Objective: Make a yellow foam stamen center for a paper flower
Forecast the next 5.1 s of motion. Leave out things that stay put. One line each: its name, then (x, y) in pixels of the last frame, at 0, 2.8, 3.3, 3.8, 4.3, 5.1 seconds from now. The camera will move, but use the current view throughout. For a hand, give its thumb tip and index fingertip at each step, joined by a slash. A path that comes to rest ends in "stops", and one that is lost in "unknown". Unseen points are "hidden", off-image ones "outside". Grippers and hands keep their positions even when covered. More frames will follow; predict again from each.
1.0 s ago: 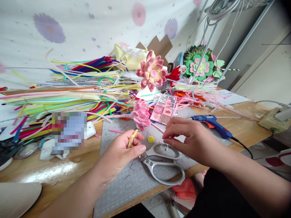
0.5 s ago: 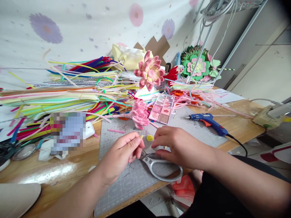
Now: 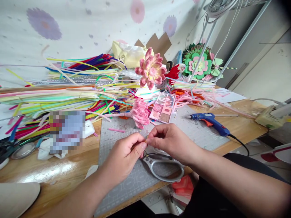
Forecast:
blue hot glue gun: (211, 121) (213, 116) (193, 141) (191, 144) (192, 145) (199, 135)
yellow foam strip with white stamen threads: (146, 139) (137, 134) (140, 137) (141, 139) (142, 140) (143, 140)
left hand: (146, 142)/(144, 152) (137, 136)/(136, 142) (137, 139)/(138, 142) (138, 143)/(141, 146) (140, 144)/(142, 148) (141, 143)/(143, 146)
right hand: (145, 142)/(149, 145) (201, 132)/(202, 129) (177, 153)/(186, 153) (178, 151)/(186, 156) (179, 151)/(187, 156) (187, 149)/(192, 147)

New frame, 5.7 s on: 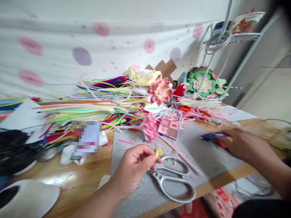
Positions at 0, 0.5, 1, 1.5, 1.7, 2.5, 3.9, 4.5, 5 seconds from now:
yellow foam strip with white stamen threads: (157, 154) (156, 155) (155, 151) (157, 156) (158, 157) (157, 157) (157, 156) (155, 158) (154, 164)
right hand: (212, 135)/(214, 138) (157, 153)/(155, 155) (164, 154)/(164, 157) (163, 159)/(160, 163) (162, 161)/(160, 165) (162, 162)/(159, 158) (158, 157)/(160, 159) (159, 160)/(155, 161) (162, 163)/(158, 165)

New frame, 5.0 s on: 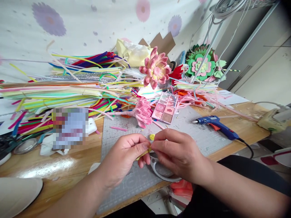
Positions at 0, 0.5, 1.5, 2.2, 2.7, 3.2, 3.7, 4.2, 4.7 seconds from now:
yellow foam strip with white stamen threads: (146, 151) (150, 145) (150, 144) (153, 148) (147, 146) (141, 135) stops
left hand: (151, 142)/(152, 152) (149, 145)/(150, 149) (150, 144)/(150, 149) (152, 148)/(152, 154) (147, 145)/(146, 148) (142, 135)/(141, 138) stops
right hand: (156, 150)/(151, 151) (155, 143)/(150, 145) (189, 145)/(188, 151) (166, 159)/(159, 137) unknown

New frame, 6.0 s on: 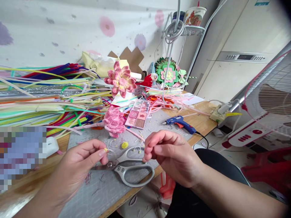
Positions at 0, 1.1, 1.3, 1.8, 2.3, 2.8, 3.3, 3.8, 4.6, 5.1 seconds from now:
right hand: (154, 151)/(152, 148) (116, 151)/(114, 155) (122, 146)/(118, 148) (109, 160)/(109, 156) (118, 150)/(116, 152) (118, 148)/(117, 152) (113, 153)/(113, 157) (111, 156)/(115, 159) (114, 154)/(116, 158) (105, 162)/(117, 156)

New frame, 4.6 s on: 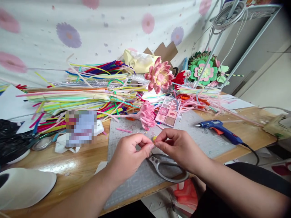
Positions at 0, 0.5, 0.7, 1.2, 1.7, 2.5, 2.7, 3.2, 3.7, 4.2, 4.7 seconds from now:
yellow foam strip with white stamen threads: (153, 144) (155, 146) (155, 148) (157, 149) (153, 146) (155, 149) (155, 150) (155, 146) (158, 152) (156, 149) (158, 148)
left hand: (151, 144)/(153, 151) (153, 147)/(156, 150) (154, 149)/(158, 151) (154, 148)/(155, 157) (152, 143)/(149, 154) (153, 149)/(156, 151) (152, 150)/(155, 154) (153, 147)/(154, 150) (157, 151)/(160, 158) (154, 144)/(154, 153) (155, 147)/(159, 152)
right hand: (155, 143)/(157, 147) (153, 149)/(159, 146) (154, 152)/(160, 146) (151, 153)/(158, 149) (154, 148)/(150, 149) (157, 149)/(159, 150) (157, 151)/(158, 151) (158, 145)/(158, 148) (157, 156)/(161, 154) (158, 150)/(155, 151) (159, 149)/(160, 150)

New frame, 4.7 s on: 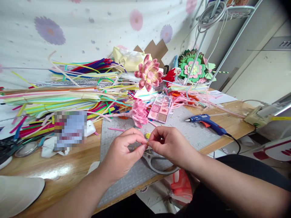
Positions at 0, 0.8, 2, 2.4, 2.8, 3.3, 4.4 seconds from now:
blue hot glue gun: (207, 122) (206, 120) (182, 149) (177, 149) (177, 151) (185, 146) (200, 121)
yellow foam strip with white stamen threads: (148, 144) hidden (136, 139) (137, 136) (138, 137) (136, 141) (138, 142)
right hand: (150, 144)/(150, 145) (219, 127)/(222, 132) (175, 155)/(175, 156) (169, 152)/(173, 156) (168, 151)/(175, 157) (175, 153)/(179, 154) (194, 128)/(196, 128)

